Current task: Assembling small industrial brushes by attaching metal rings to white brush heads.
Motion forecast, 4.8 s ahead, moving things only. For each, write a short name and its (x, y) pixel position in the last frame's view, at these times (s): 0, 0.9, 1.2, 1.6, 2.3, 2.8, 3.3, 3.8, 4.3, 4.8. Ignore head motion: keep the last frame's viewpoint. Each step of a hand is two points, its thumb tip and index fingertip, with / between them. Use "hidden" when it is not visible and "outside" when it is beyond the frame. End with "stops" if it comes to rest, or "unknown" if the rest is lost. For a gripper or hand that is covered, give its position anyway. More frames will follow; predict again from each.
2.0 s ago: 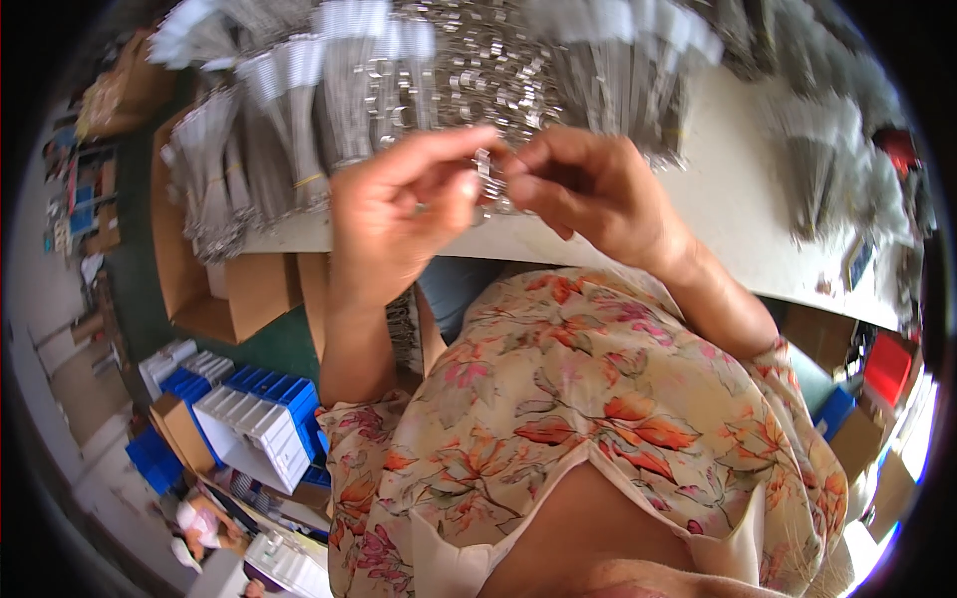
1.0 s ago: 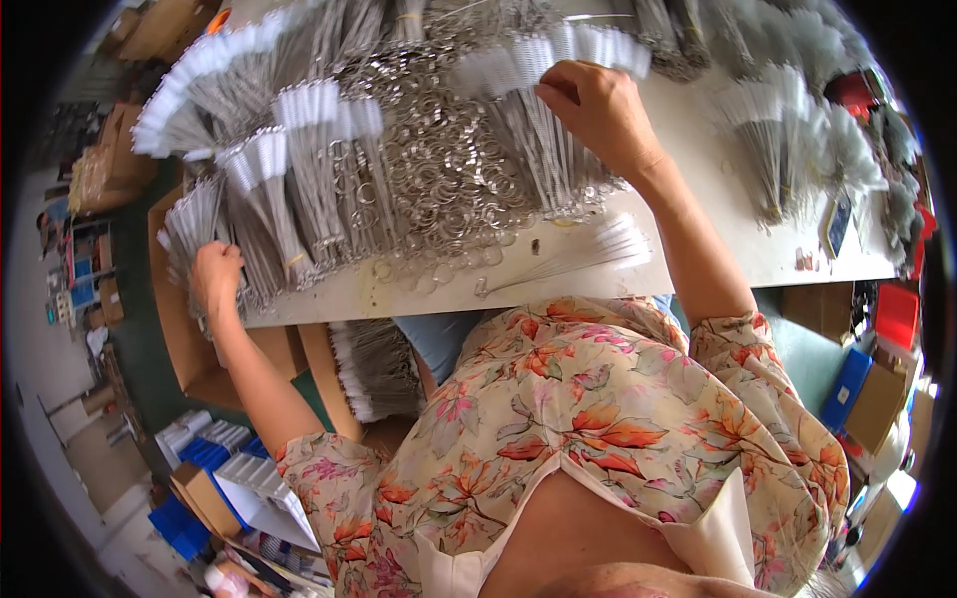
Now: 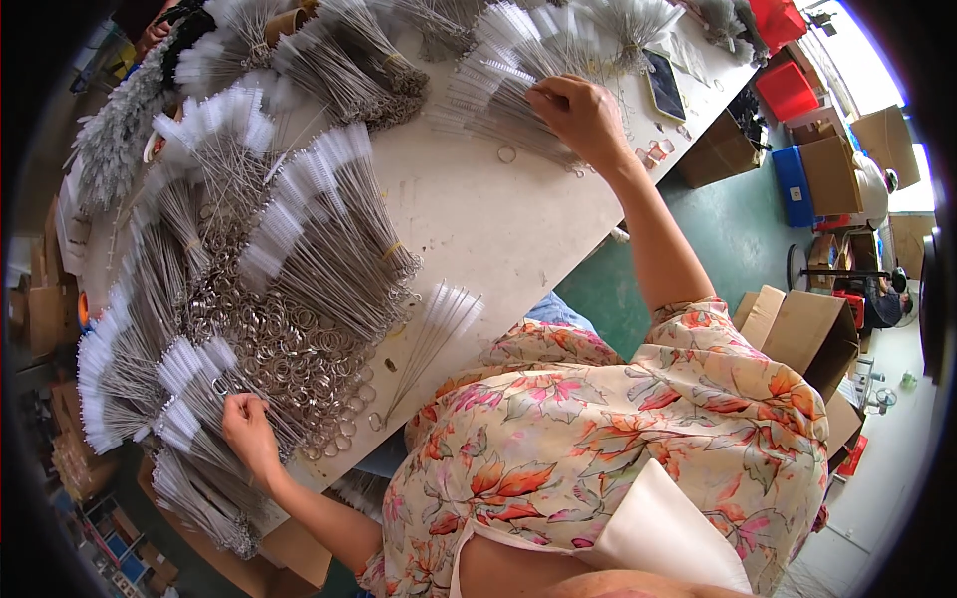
bunch of white wire brushes on a metal ring: (431, 341) (431, 341) (431, 341) (431, 341) (431, 341) (431, 341) (421, 348) (411, 355) (337, 419) (312, 414)
bunch of thin white wire brushes: hidden hidden hidden hidden (262, 415) (290, 343) (344, 420) (476, 289) (368, 405) (290, 438)
left hand: (252, 395)/(253, 399) (200, 419)/(199, 399) (211, 416)/(220, 399) (226, 412)/(237, 394) (277, 332)/(263, 323) (316, 422)/(181, 415) (348, 421)/(323, 418) (366, 415)/(362, 418) (313, 441)/(304, 429) (281, 443)/(244, 431)
right hand: (531, 98)/(530, 95) (628, 26)/(624, 30) (597, 58)/(606, 57) (601, 44)/(608, 40) (274, 349)/(245, 324) (287, 338)/(292, 356) (340, 416)/(350, 420) (440, 315)/(432, 312) (351, 429)/(351, 425) (276, 430)/(284, 425)

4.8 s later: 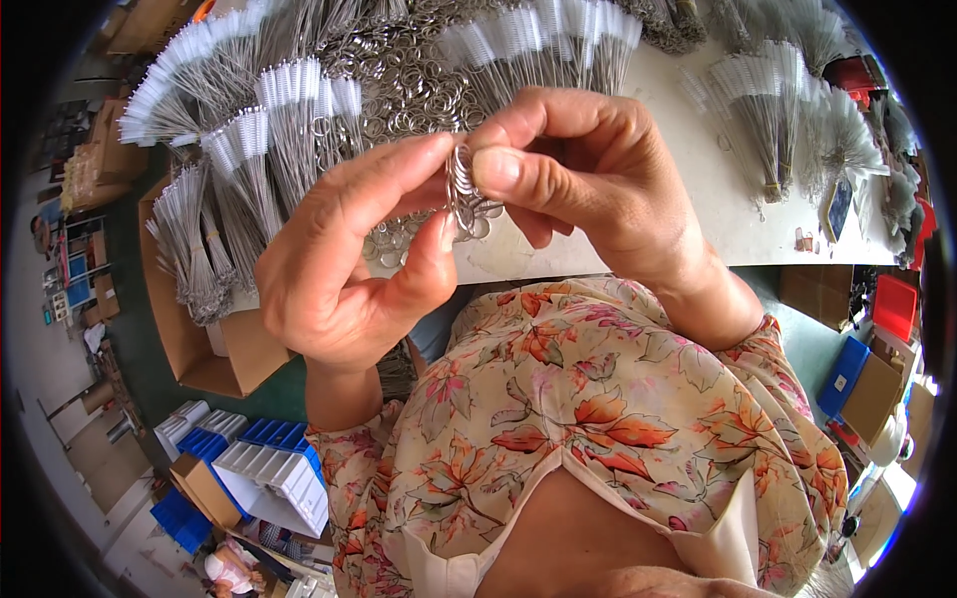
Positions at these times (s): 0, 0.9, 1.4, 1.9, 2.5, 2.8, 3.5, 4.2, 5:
bunch of white wire brushes on a metal ring: (467, 202) (440, 184) (439, 177) (373, 205) (247, 309) (273, 301) (394, 295) (338, 282) hidden
bunch of thin white wire brushes: (478, 191) (454, 177) (440, 178) (370, 229) (243, 329) (267, 319) (392, 297) (336, 283) hidden
left hand: (439, 194)/(419, 135) (409, 155)/(412, 91) (380, 143)/(393, 120) (260, 181)/(292, 154) (157, 304)/(165, 265) (277, 335)/(277, 313) (396, 285)/(388, 274) (343, 280)/(347, 285) (356, 248)/(356, 254)
right hand: (483, 163)/(473, 174) (475, 173)/(468, 159) (448, 144)/(439, 146) (350, 190)/(350, 171) (197, 301)/(196, 276) (249, 297)/(269, 309) (476, 212)/(471, 218) (609, 95)/(604, 100) (626, 132)/(629, 142)

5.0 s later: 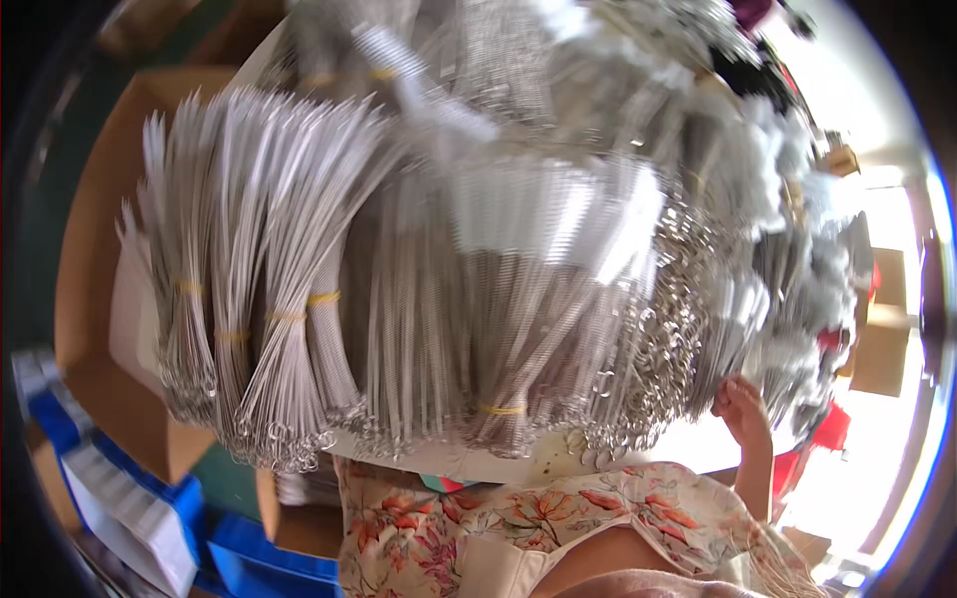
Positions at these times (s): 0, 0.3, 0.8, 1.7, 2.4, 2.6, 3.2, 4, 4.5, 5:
bunch of wide white-bristled wire brushes: hidden hidden hidden hidden hidden hidden hidden (814, 312) (744, 428) (729, 468)
left hand: (352, 316)/(345, 320) (266, 385)/(262, 388) outside outside (554, 51)/(538, 41) (562, 50)/(552, 44) (606, 27)/(590, 26) (793, 330)/(788, 322) (730, 425)/(759, 429) (726, 481)/(731, 460)
right hand: (734, 386)/(726, 387) (762, 372)/(749, 374) (785, 266)/(775, 258) (841, 248)/(829, 247) (848, 250)/(840, 243) (813, 278)/(810, 276) (823, 284)/(823, 285) (813, 335)/(800, 327) (783, 371)/(777, 370) (731, 470)/(718, 475)

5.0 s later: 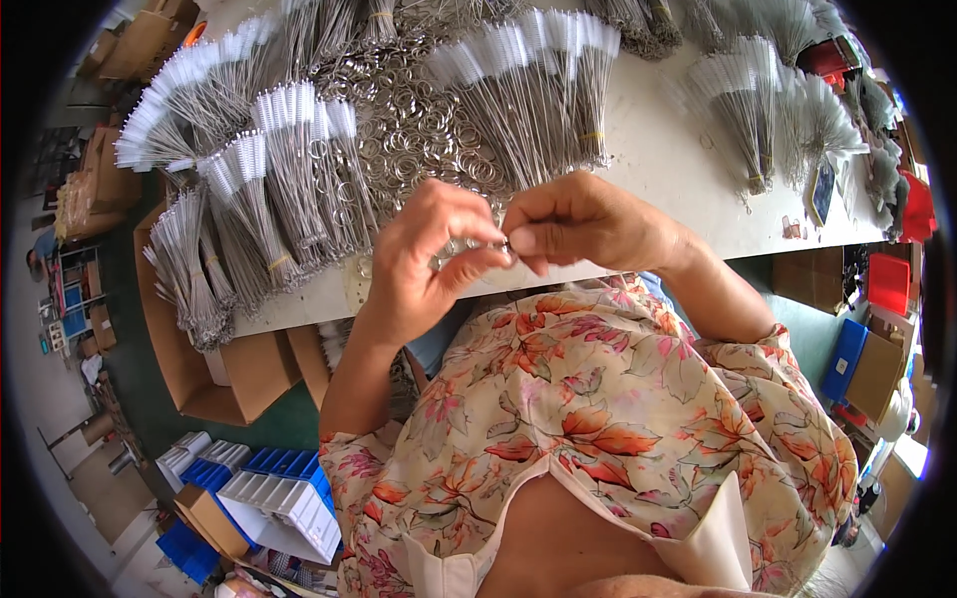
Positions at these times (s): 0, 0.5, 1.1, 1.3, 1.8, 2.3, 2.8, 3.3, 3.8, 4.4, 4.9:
bunch of wide white-bristled wire brushes: (516, 247) (716, 198) (535, 166) (526, 162) (583, 156) (470, 192) (440, 212) (455, 222) (586, 208) (573, 213) (573, 213)
metal ring: hidden (435, 129) (377, 128) (401, 128) (448, 166) (422, 198) (420, 179) (424, 216) (503, 268) (488, 274) (488, 274)
left hand: (515, 267)/(496, 232) (439, 127)/(426, 126) (378, 124)/(375, 129) (394, 123)/(400, 128) (423, 154)/(423, 140) (420, 211)/(402, 160) (415, 202)/(399, 155) (383, 209)/(393, 179) (234, 243)/(227, 253) (200, 260)/(203, 262) (326, 164)/(313, 174)
right hand: (518, 248)/(518, 263) (644, 191)/(646, 191) (492, 148)/(492, 157) (483, 145)/(485, 152) (470, 207)/(465, 189) (468, 194)/(461, 191) (435, 175)/(441, 196) (475, 229)/(465, 226) (533, 261)/(520, 252) (578, 73)/(583, 69) (755, 75)/(740, 67)

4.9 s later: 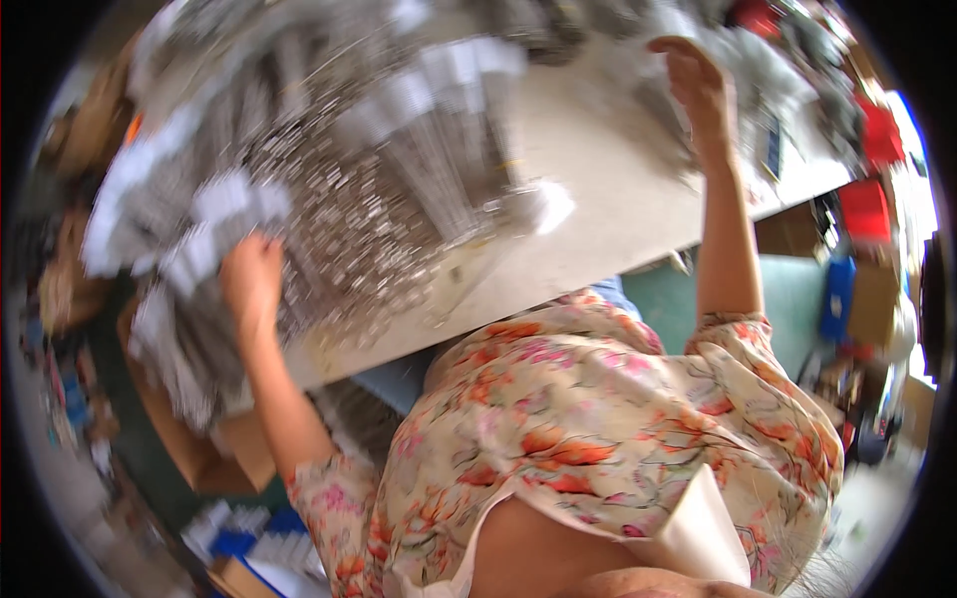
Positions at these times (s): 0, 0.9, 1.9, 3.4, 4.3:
bunch of wide white-bristled wire brushes: (505, 239) (505, 239) (505, 239) hidden (425, 297)
metal ring: (437, 317) (437, 317) (437, 317) hidden (394, 312)
left hand: (277, 236)/(268, 247) (195, 219)/(192, 198) (258, 222)/(279, 210) (464, 315)/(448, 291) (378, 299)/(375, 276)
right hand: (673, 55)/(658, 49) (759, 76)/(751, 75) (794, 65)/(793, 65) (460, 294)/(463, 311) (442, 309)/(433, 300)

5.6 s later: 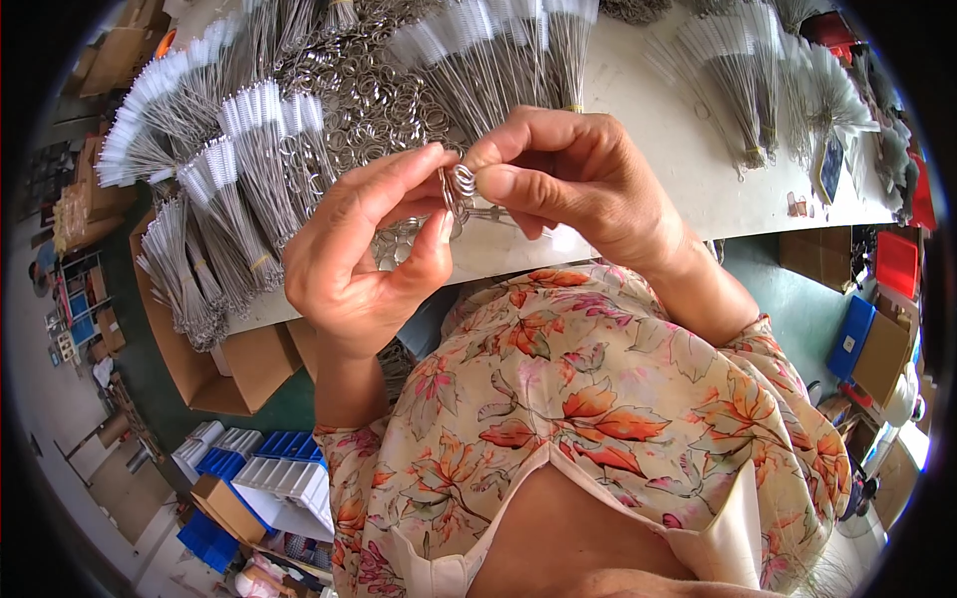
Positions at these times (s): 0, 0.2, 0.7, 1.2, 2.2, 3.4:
bunch of wide white-bristled wire brushes: (496, 215) (490, 212) (509, 233) (526, 253) (524, 243) (346, 241)
metal ring: (449, 191) (441, 175) (441, 191) (449, 225) (442, 203) (242, 261)
bunch of thin white wire brushes: (486, 185) (471, 183) (473, 199) (519, 217) (546, 200) (342, 268)
left hand: (440, 202)/(428, 147) (433, 192)/(416, 141) (432, 199)/(431, 148) (438, 228)/(429, 186) (438, 210)/(436, 173) (220, 231)/(244, 205)
right hand: (491, 176)/(473, 181) (472, 173)/(461, 173) (473, 189)/(464, 188) (482, 232)/(475, 219) (483, 215)/(484, 212) (334, 238)/(332, 218)

